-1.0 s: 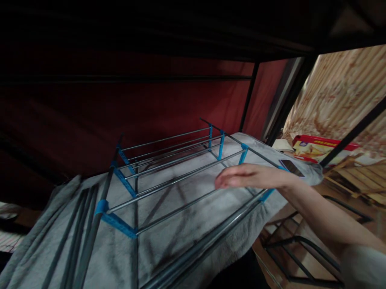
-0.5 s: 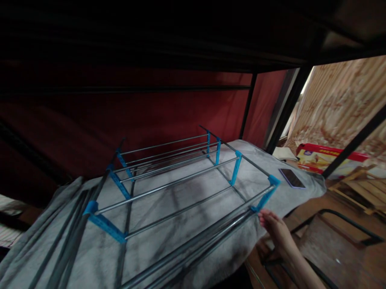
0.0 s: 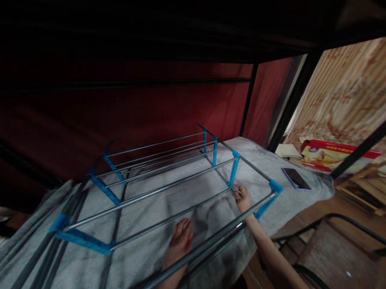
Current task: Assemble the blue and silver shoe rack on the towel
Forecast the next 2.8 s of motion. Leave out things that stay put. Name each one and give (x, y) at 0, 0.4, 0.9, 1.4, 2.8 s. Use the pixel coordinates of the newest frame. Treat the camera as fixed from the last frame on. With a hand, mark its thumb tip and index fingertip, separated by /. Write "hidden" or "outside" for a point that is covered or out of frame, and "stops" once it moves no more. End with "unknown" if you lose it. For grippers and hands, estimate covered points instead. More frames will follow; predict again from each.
left hand: (187, 236)/(193, 223) (205, 207)/(209, 200) (211, 196)/(217, 194) (211, 196)/(217, 195) (208, 200)/(215, 196)

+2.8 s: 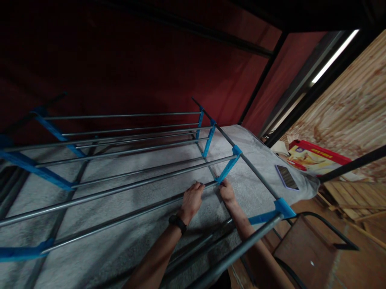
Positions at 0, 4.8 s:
right hand: (218, 185)/(215, 182) (206, 185)/(202, 174)

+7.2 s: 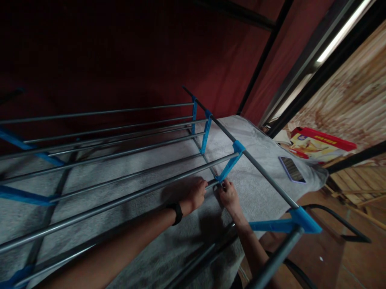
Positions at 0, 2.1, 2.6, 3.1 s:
left hand: (203, 192)/(209, 191) (186, 160)/(191, 161) stops
right hand: (220, 187)/(218, 183) (201, 161)/(201, 152) unknown

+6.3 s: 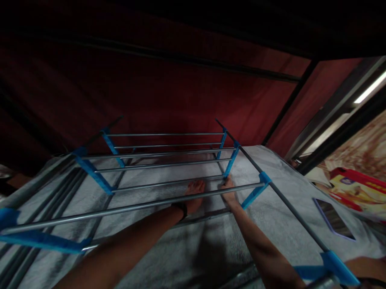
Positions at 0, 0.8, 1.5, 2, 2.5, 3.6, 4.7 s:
left hand: (203, 193)/(205, 185) (159, 249)/(176, 235) unknown
right hand: (223, 186)/(226, 177) (238, 264)/(232, 243) outside/(277, 279) outside outside outside/(287, 280) (276, 265)/(272, 253)

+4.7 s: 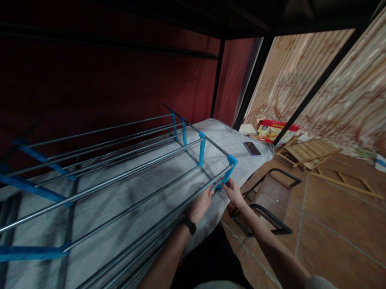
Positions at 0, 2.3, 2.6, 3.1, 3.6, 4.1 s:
blue and silver shoe rack: (133, 181) (131, 188) (130, 197) (130, 197) (128, 205) (126, 207)
left hand: (214, 191)/(216, 185) (214, 193)/(216, 190) (206, 222)/(211, 210) outside outside outside
right hand: (221, 184)/(220, 180) (220, 183)/(218, 179) (226, 193)/(227, 187) (163, 264)/(147, 265) (148, 267)/(135, 275) (143, 274)/(135, 277)

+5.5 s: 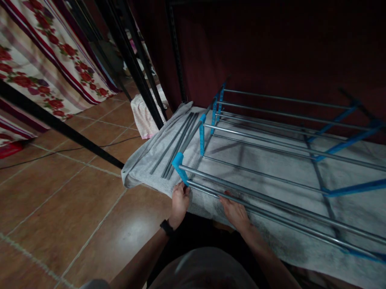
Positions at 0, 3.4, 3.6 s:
blue and silver shoe rack: (265, 161) (260, 143) (257, 145)
left hand: (187, 188)/(189, 187) (210, 136)/(212, 132) (209, 136)/(211, 133)
right hand: (223, 202)/(218, 197) (222, 140)/(219, 140) (221, 139)/(219, 140)

